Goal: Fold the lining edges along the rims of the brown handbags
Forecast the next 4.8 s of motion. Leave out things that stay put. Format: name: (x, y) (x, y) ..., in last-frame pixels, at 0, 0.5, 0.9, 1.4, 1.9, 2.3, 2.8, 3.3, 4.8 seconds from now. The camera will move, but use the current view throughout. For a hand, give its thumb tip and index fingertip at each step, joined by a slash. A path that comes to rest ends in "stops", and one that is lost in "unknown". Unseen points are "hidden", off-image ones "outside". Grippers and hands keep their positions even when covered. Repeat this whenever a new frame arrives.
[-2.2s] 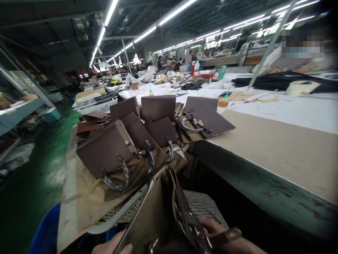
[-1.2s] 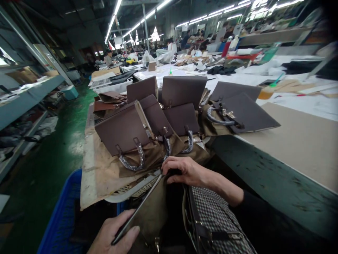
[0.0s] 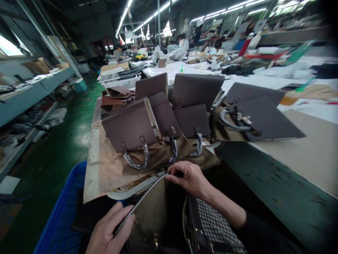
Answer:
brown handbag with olive lining: (169, 222) (174, 227) (173, 231) (171, 231) (167, 225) (167, 228) (170, 231) (180, 234) (185, 230)
left hand: (132, 220)/(135, 207) (138, 225)/(144, 215) (154, 199)/(147, 208) (163, 199)/(153, 200) (164, 179)/(156, 187) (156, 187)/(148, 201) (156, 202)/(155, 200) (177, 187)/(175, 188) (178, 188)/(184, 184)
right hand: (167, 177)/(173, 176) (169, 178)/(176, 180) (167, 177)/(174, 181) (168, 177)/(174, 180) (166, 175)/(173, 178) (162, 180)/(169, 182) (167, 180)/(175, 182) (183, 189)/(184, 190) (193, 192)/(197, 191)

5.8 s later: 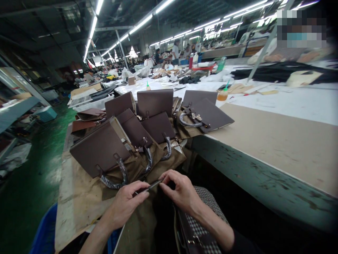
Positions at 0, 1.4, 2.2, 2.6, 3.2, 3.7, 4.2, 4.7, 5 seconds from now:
brown handbag with olive lining: (157, 226) (166, 188) (163, 220) (188, 235) (188, 228) (188, 220) (190, 223) (189, 226) (190, 225)
left hand: (148, 193)/(154, 187) (162, 184)/(162, 184) (161, 185)/(163, 183) (154, 203)/(162, 197) (169, 190)/(170, 191) (172, 185)/(168, 190) stops
right hand: (164, 184)/(166, 187) (170, 183)/(169, 178) (193, 241)/(185, 201) (239, 233)/(214, 205) (222, 210)/(210, 200) (220, 201)/(213, 201) (229, 210)/(216, 205) (227, 210)/(223, 220) (225, 211)/(217, 211)

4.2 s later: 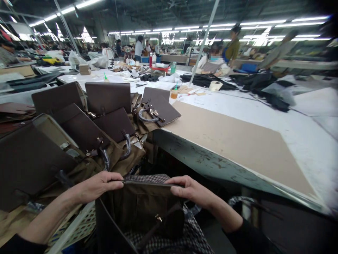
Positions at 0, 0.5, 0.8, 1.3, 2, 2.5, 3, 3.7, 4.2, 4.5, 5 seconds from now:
brown handbag with olive lining: (142, 215) (141, 218) (142, 218) (150, 219) (153, 220) (154, 222) (153, 220) (155, 219) (154, 219) (151, 219) (144, 216)
left hand: (125, 183)/(123, 189) (125, 185)/(123, 190) (126, 183)/(125, 187) (161, 194)/(162, 189) (169, 198)/(167, 201) (166, 199)/(163, 203) (164, 194)/(160, 198) (165, 189)/(161, 195) (166, 191)/(164, 188) (152, 188)/(151, 179) (137, 182)/(134, 182)
right hand: (171, 190)/(164, 189) (170, 190)/(168, 200) (170, 191)/(165, 193) (167, 196)/(164, 194) (176, 203)/(171, 200) (175, 204)/(170, 198) (177, 196)/(169, 198) (176, 193)/(170, 197) (172, 197)/(165, 191) (162, 192)/(160, 194) (162, 187)/(160, 192)

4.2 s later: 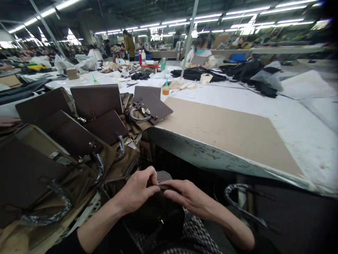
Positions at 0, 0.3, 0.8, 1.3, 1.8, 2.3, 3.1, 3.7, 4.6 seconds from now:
brown handbag with olive lining: (148, 217) (145, 217) (139, 215) (138, 215) (138, 219) (137, 220) (130, 217) stops
left hand: (159, 189)/(156, 186) (145, 187)/(143, 178) (130, 183)/(127, 183) (129, 179)/(126, 183) (130, 180)/(126, 180) (129, 183)/(124, 182) (111, 187)/(110, 184) (106, 187)/(110, 188) (115, 190)/(113, 187)
right hand: (165, 194)/(158, 188) (155, 189)/(153, 191) (154, 185)/(154, 190) (154, 186)/(150, 185) (146, 184)/(145, 183) (159, 181)/(163, 188) (131, 184)/(129, 181) (131, 181)/(128, 179) (116, 186)/(117, 187)

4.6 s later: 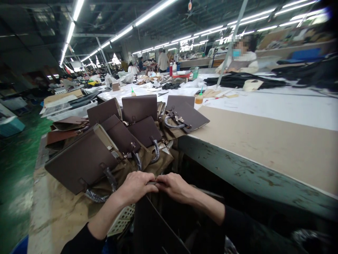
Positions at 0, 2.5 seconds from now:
left hand: (157, 188)/(154, 186) outside
right hand: (157, 185)/(157, 187) (151, 224)/(152, 231)

